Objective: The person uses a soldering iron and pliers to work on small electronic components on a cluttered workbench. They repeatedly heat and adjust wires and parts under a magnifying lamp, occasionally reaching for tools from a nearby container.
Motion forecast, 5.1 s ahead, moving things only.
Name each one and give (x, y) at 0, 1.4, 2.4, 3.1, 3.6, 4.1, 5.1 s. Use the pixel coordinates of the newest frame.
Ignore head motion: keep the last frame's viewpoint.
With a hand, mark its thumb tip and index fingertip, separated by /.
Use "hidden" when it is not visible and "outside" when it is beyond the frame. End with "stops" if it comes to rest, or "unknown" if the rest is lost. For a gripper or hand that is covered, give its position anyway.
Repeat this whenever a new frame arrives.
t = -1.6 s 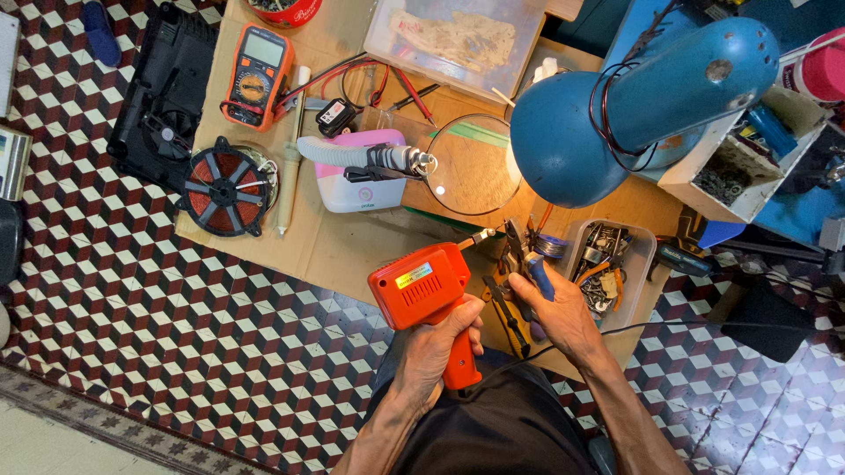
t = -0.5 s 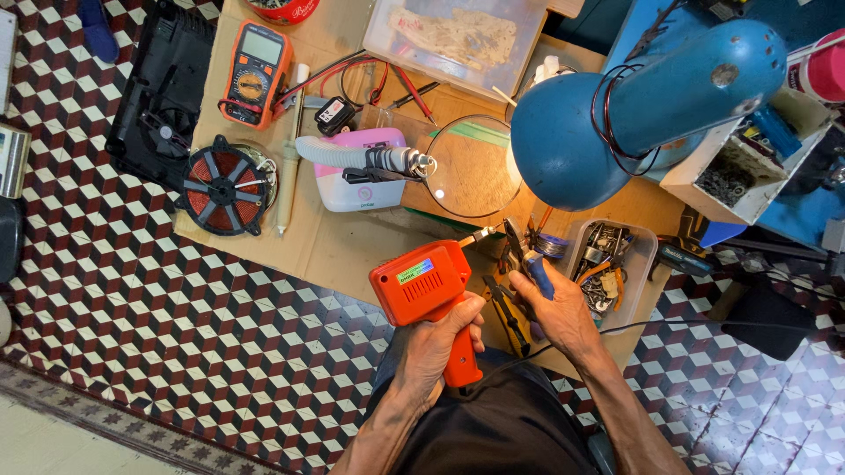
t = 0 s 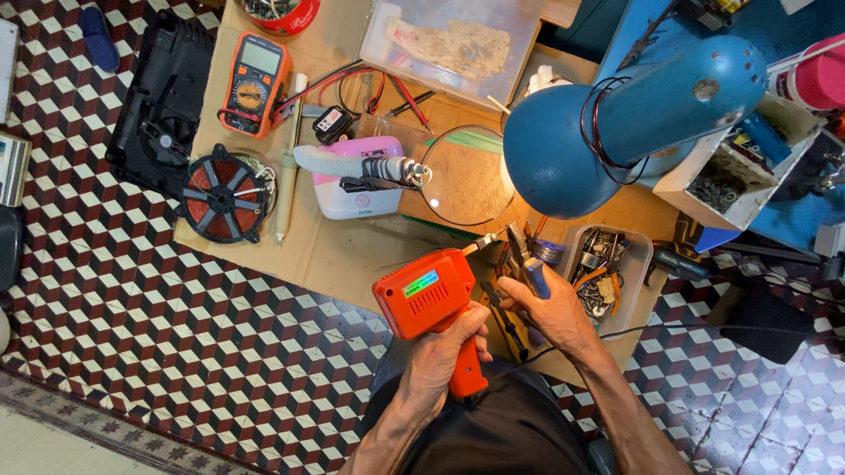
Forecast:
orange soldering gun: (429, 298) (447, 355) (465, 357) (460, 359) (456, 356) (453, 355) (424, 325)
blue-handled pliers: (524, 265) (539, 288) (558, 289) (559, 291) (559, 290) (556, 288) (522, 277)
left hand: (479, 313)/(481, 313) (487, 357)/(486, 335) (508, 368)/(502, 330) (507, 369)/(495, 334) (503, 358)/(491, 332) (503, 359)/(486, 326) (475, 335)/(482, 321)
right hand: (506, 281)/(511, 283) (512, 289)/(509, 283) (528, 287)/(520, 281) (530, 288)/(523, 286) (527, 290)/(521, 301) (526, 290)/(524, 303) (502, 291)/(498, 303)

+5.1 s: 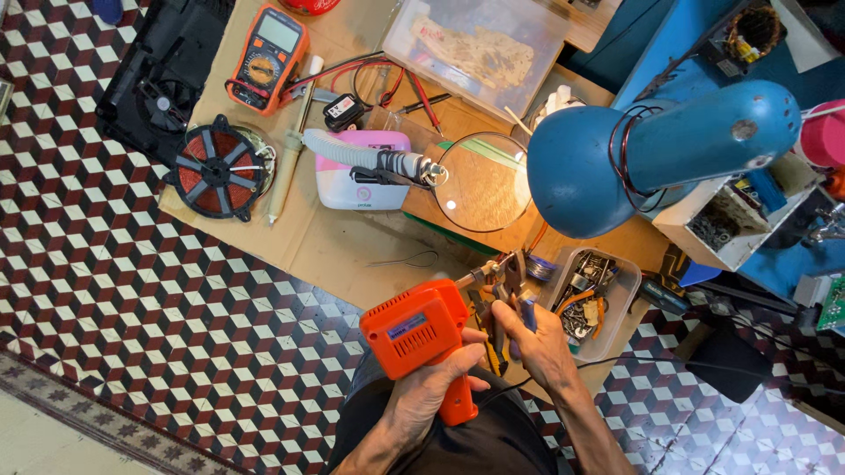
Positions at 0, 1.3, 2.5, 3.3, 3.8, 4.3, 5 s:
orange soldering gun: (420, 331) (426, 340) (423, 332) (426, 331) (425, 332) (430, 363) (427, 383)
blue-handled pliers: (520, 296) (525, 294) (529, 290) (529, 289) (530, 289) (536, 299) (544, 308)
left hand: (472, 349)/(477, 335) (466, 348)/(457, 322) (474, 347)/(472, 328) (477, 347)/(477, 334) (478, 349)/(478, 342) (483, 378)/(472, 348) (471, 389)/(467, 354)
right hand: (499, 307)/(491, 318) (505, 306)/(490, 311) (508, 303)/(500, 297) (508, 304)/(507, 289) (509, 303)/(511, 275) (508, 305)/(511, 293) (507, 304)/(507, 293)

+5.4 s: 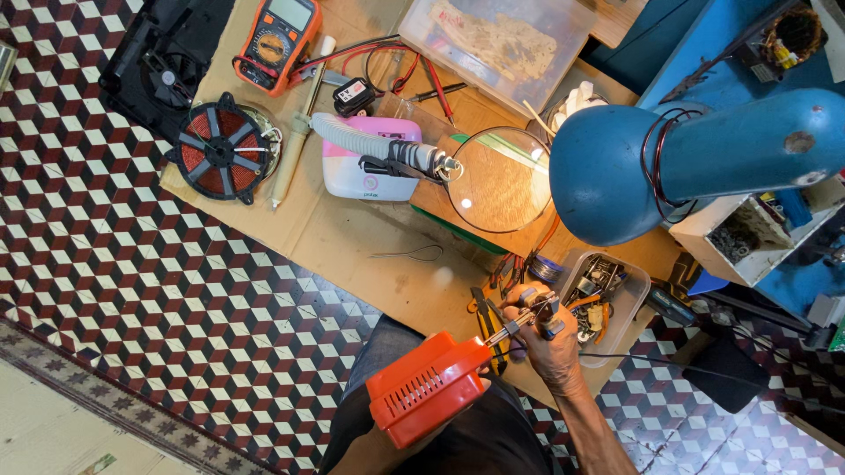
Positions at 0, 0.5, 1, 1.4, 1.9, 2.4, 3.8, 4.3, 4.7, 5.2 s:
orange soldering gun: (428, 387) (419, 385) (427, 373) (427, 374) (417, 372) (424, 373) (422, 366) (414, 366) (414, 361) (422, 366)
blue-handled pliers: (545, 314) (541, 311) (535, 302) (540, 304) (537, 304) (544, 305) (537, 296) (529, 298) (520, 295) (540, 299)
left hand: (466, 390)/(465, 354) (454, 386)/(457, 348) (412, 343)/(448, 329) (437, 349)/(462, 340) (473, 383)/(461, 353) (477, 392)/(469, 355) (477, 385)/(471, 368) (476, 379)/(470, 368) (455, 371)/(455, 346) (429, 335)/(436, 335)
right hand: (505, 311)/(509, 301) (509, 315)/(510, 300) (515, 309)/(511, 285) (509, 300)/(515, 289) (508, 316)/(513, 307) (519, 311)/(518, 295) (512, 305)/(516, 304) (503, 308)/(507, 314) (496, 304)/(490, 307) (521, 310)/(515, 326)

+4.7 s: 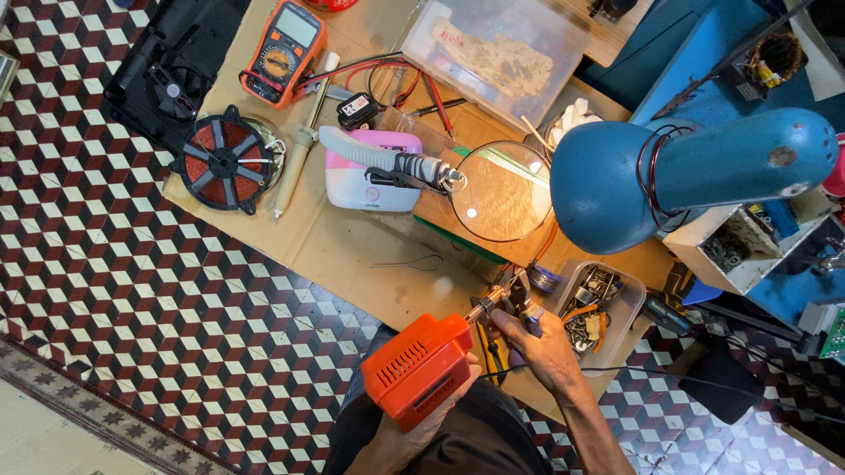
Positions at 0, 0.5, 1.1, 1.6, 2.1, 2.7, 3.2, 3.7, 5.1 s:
orange soldering gun: (417, 369) (425, 374) (453, 378) (462, 375) (465, 377) (468, 380) (460, 374) (456, 380) (408, 356)
blue-handled pliers: (520, 303) (540, 307) (565, 331) (573, 341) (571, 343) (568, 341) (565, 344) (565, 353) (530, 310)
left hand: (458, 378)/(457, 354) (432, 343)/(439, 343) (461, 351)/(466, 323) (462, 341)/(470, 318) (463, 343)/(471, 322) (459, 343)/(471, 322) (460, 336)/(470, 316) (452, 345)/(464, 323) (424, 341)/(431, 318)
right hand: (497, 312)/(491, 315) (522, 318)/(516, 334) (551, 344)/(537, 353) (562, 357)/(564, 377) (561, 359)/(568, 381) (558, 357)/(570, 382) (556, 361)/(570, 387) (551, 365)/(570, 394) (516, 327)/(503, 316)

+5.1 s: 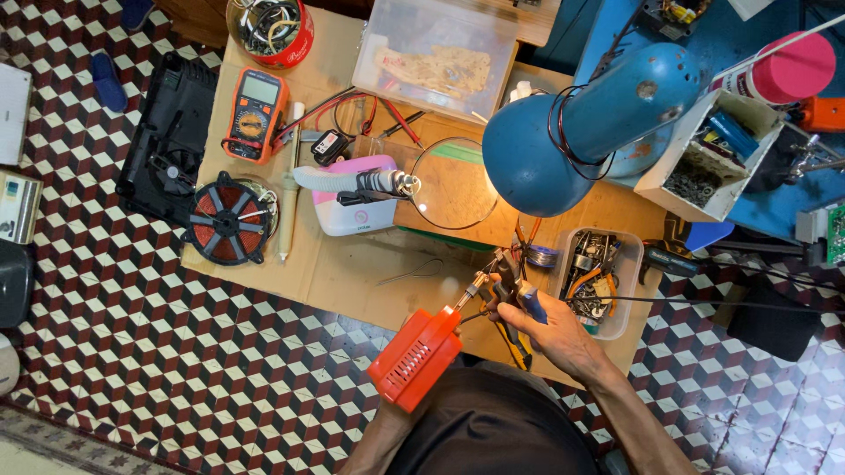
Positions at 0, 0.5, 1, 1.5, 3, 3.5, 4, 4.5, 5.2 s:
orange soldering gun: (416, 358) (412, 346) (414, 331) (415, 332) (426, 335) stops
left hand: (427, 340)/(431, 318) (465, 346)/(456, 330) (466, 344)/(466, 339) (463, 342)/(468, 345) (463, 336)/(473, 338) (460, 338)/(469, 342) stops
right hand: (504, 305)/(495, 300) (498, 304)/(494, 309) (500, 296)/(501, 308) (500, 299)/(504, 306) (508, 300)/(507, 272) (508, 301)/(508, 269) (507, 305)/(504, 304) (508, 299)/(506, 275) (509, 300)/(509, 298)

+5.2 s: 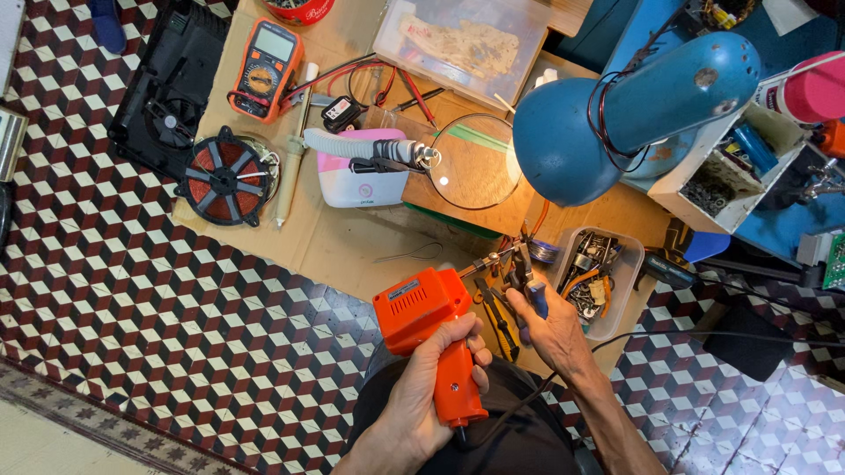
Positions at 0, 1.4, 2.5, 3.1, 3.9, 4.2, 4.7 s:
orange soldering gun: (428, 317) (414, 314) (416, 312) (416, 315) (422, 328) (431, 343) (432, 349)
left hand: (463, 318)/(473, 329) (465, 330)/(463, 322) (457, 330)/(451, 303) (413, 316)/(436, 299) (465, 347)/(454, 323) (471, 358)/(461, 324) (459, 366)/(474, 344)
right hand: (514, 293)/(513, 291) (510, 287)/(504, 294) (507, 293)/(506, 304) (504, 291)/(505, 303) (508, 290)/(508, 300) (514, 296)/(518, 312) (522, 298)/(528, 316)

